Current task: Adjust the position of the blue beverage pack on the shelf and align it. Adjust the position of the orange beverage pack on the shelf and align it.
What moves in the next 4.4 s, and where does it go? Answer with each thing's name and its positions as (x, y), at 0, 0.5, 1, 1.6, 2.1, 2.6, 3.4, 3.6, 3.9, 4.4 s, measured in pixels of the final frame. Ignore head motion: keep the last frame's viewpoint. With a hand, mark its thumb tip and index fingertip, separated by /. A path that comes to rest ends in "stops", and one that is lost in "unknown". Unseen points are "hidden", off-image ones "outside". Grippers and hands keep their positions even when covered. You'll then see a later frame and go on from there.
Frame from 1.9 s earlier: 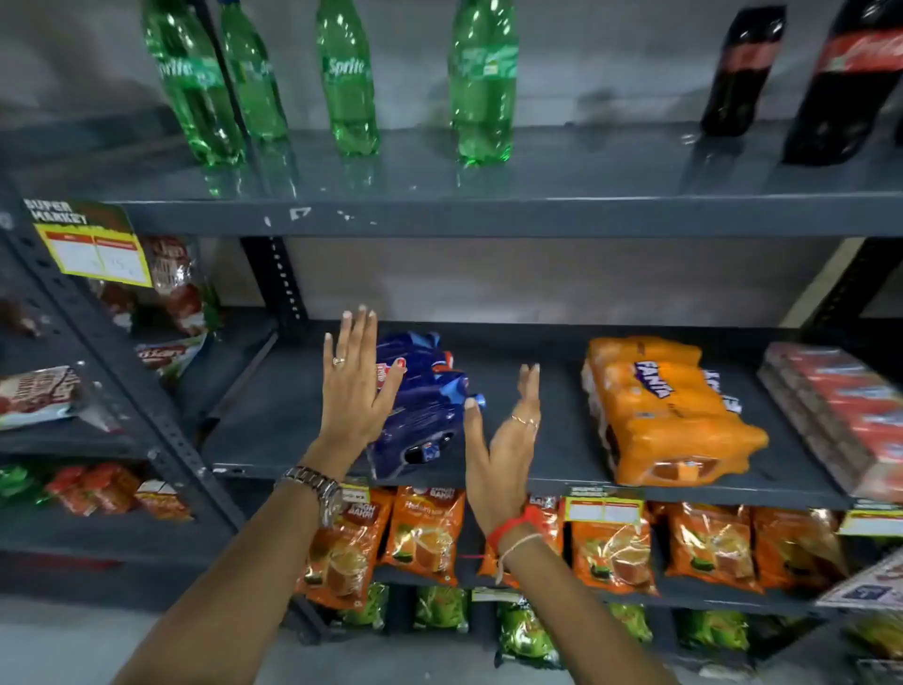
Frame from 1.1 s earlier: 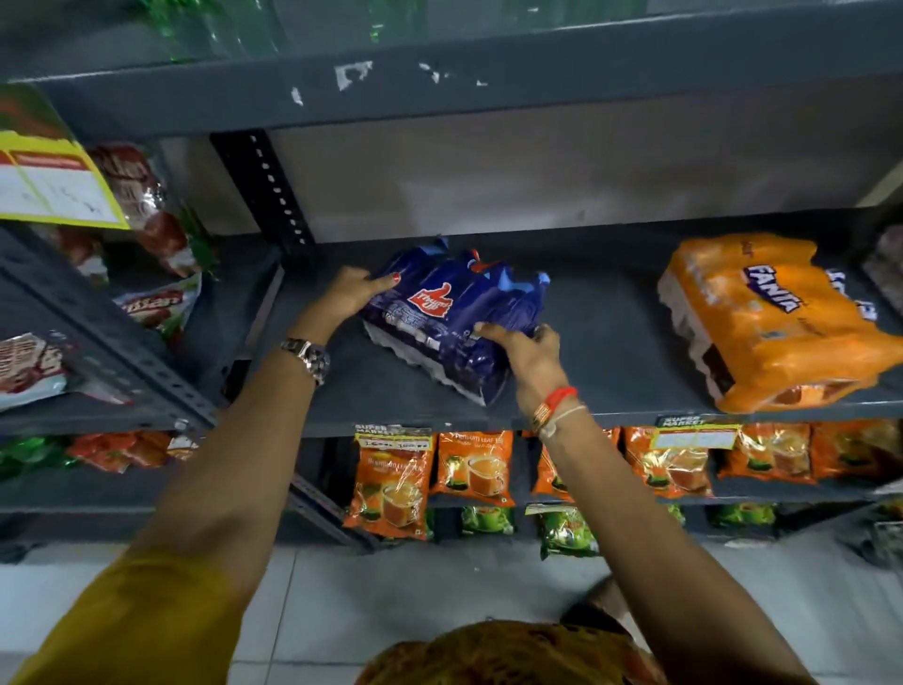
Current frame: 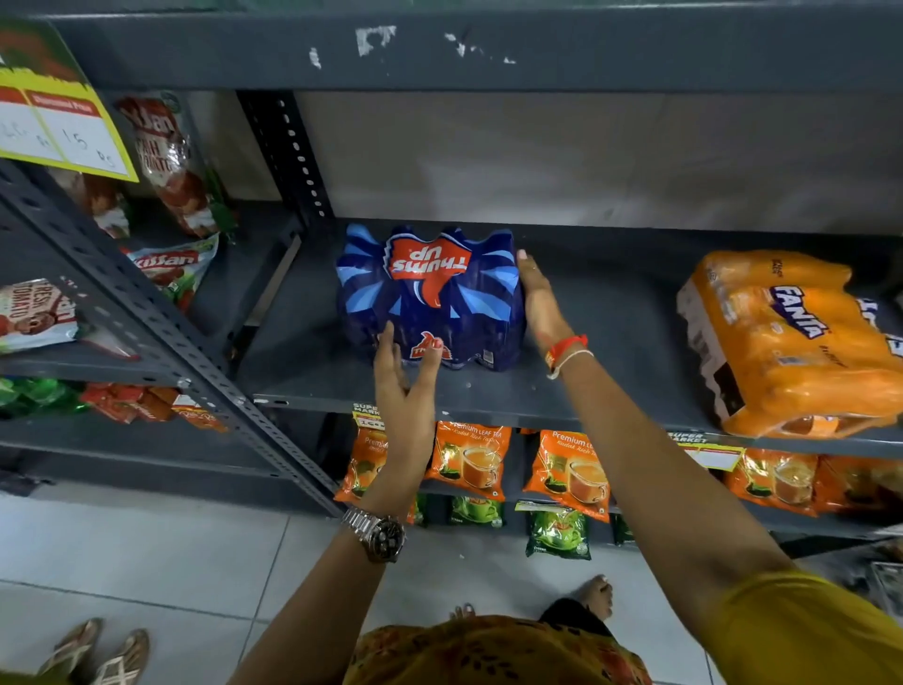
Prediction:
blue Thums Up bottle pack: (430, 297) (432, 288) (411, 294) (395, 291) (402, 299) stops
orange Fanta bottle pack: (797, 342) (797, 342) (797, 342) (797, 342) (797, 342) (782, 343) (733, 307) (711, 307) (724, 309) (740, 306)
left hand: (435, 348)/(393, 324) (396, 247)/(400, 275) (372, 340)/(360, 332) (311, 306)/(314, 301) (496, 284)/(481, 250) (745, 243)/(710, 239) (692, 334)/(686, 307) (677, 354)/(660, 333) (720, 375)/(686, 353) (775, 311)/(708, 283)
right hand: (513, 253)/(489, 261) (430, 362)/(456, 335) (482, 224)/(495, 227) (474, 302)/(486, 287) unknown

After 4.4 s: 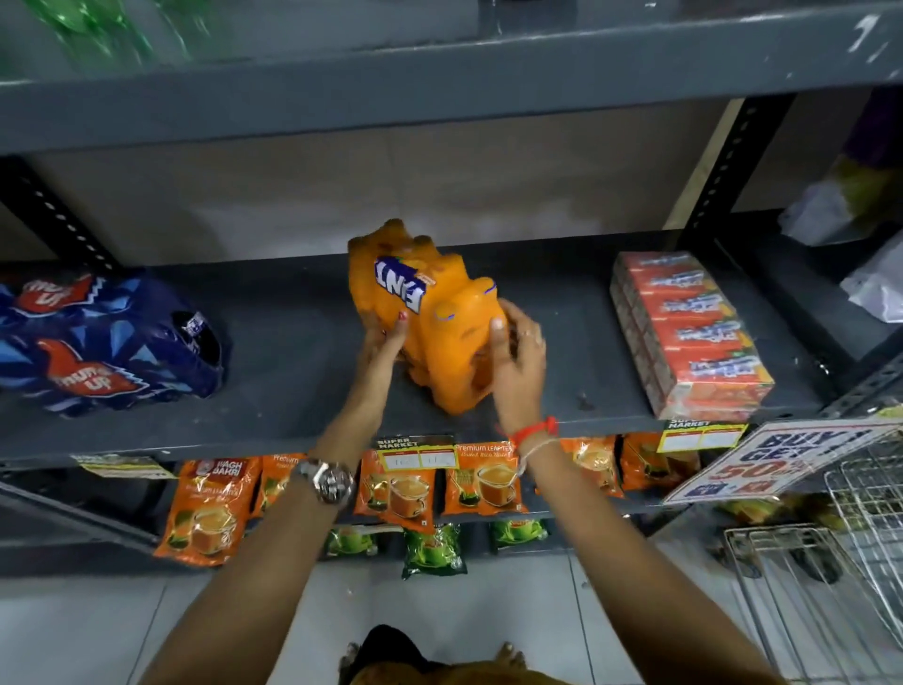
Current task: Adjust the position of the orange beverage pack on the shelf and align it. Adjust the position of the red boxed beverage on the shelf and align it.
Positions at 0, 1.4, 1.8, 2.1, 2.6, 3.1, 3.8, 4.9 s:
orange Fanta bottle pack: (427, 314) (398, 322) stops
red Maaza carton pack: (689, 335) (689, 335) (689, 335) (669, 328) (643, 320) (619, 316) (617, 328) (634, 316)
left hand: (406, 317)/(387, 296) (313, 346)/(305, 329) (493, 355)/(480, 317) (617, 323)/(594, 296) (615, 279)/(593, 286) (600, 345)/(568, 321) (660, 370)/(619, 348) (601, 321)/(604, 326)
right hand: (497, 323)/(497, 305) (489, 317)/(497, 310) (620, 386)/(640, 386) unknown

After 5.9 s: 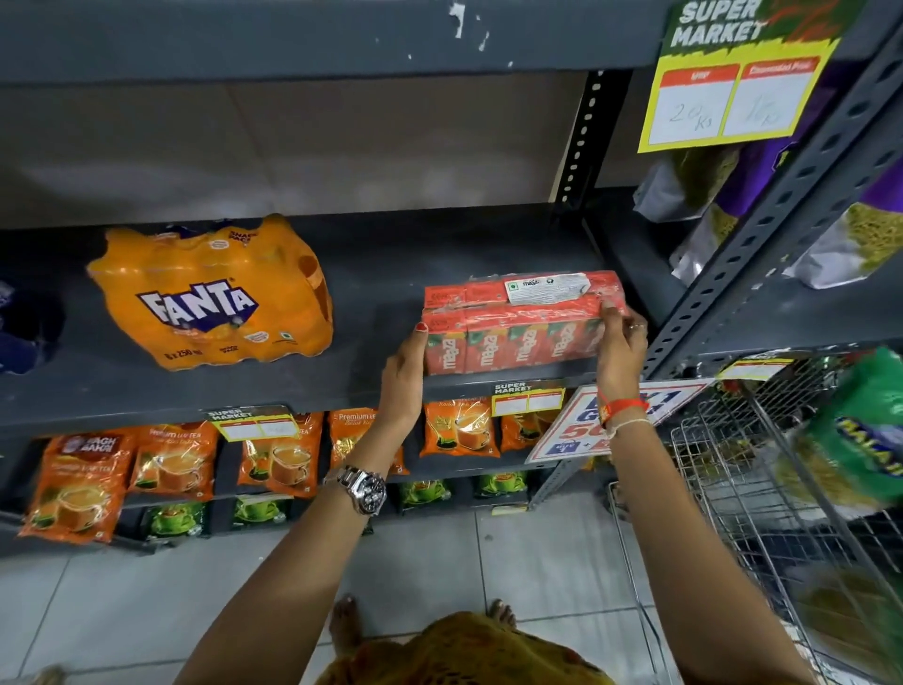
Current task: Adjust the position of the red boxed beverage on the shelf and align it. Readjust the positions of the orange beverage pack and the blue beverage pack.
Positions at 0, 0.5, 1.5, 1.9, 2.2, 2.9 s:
blue Thums Up bottle pack: (21, 328) (21, 328) (21, 328) (21, 328) (21, 328) outside
orange Fanta bottle pack: (214, 294) (214, 294) (201, 322) (210, 322) stops
red Maaza carton pack: (521, 322) (550, 320) (550, 320) (550, 320) (550, 320) hidden
left hand: (429, 329)/(444, 347) (156, 372)/(141, 359) (103, 340)/(113, 335) (12, 392)/(30, 377) outside outside
right hand: (607, 305)/(608, 309) (373, 369)/(372, 358) (270, 324)/(289, 321) (238, 413)/(231, 413) outside outside

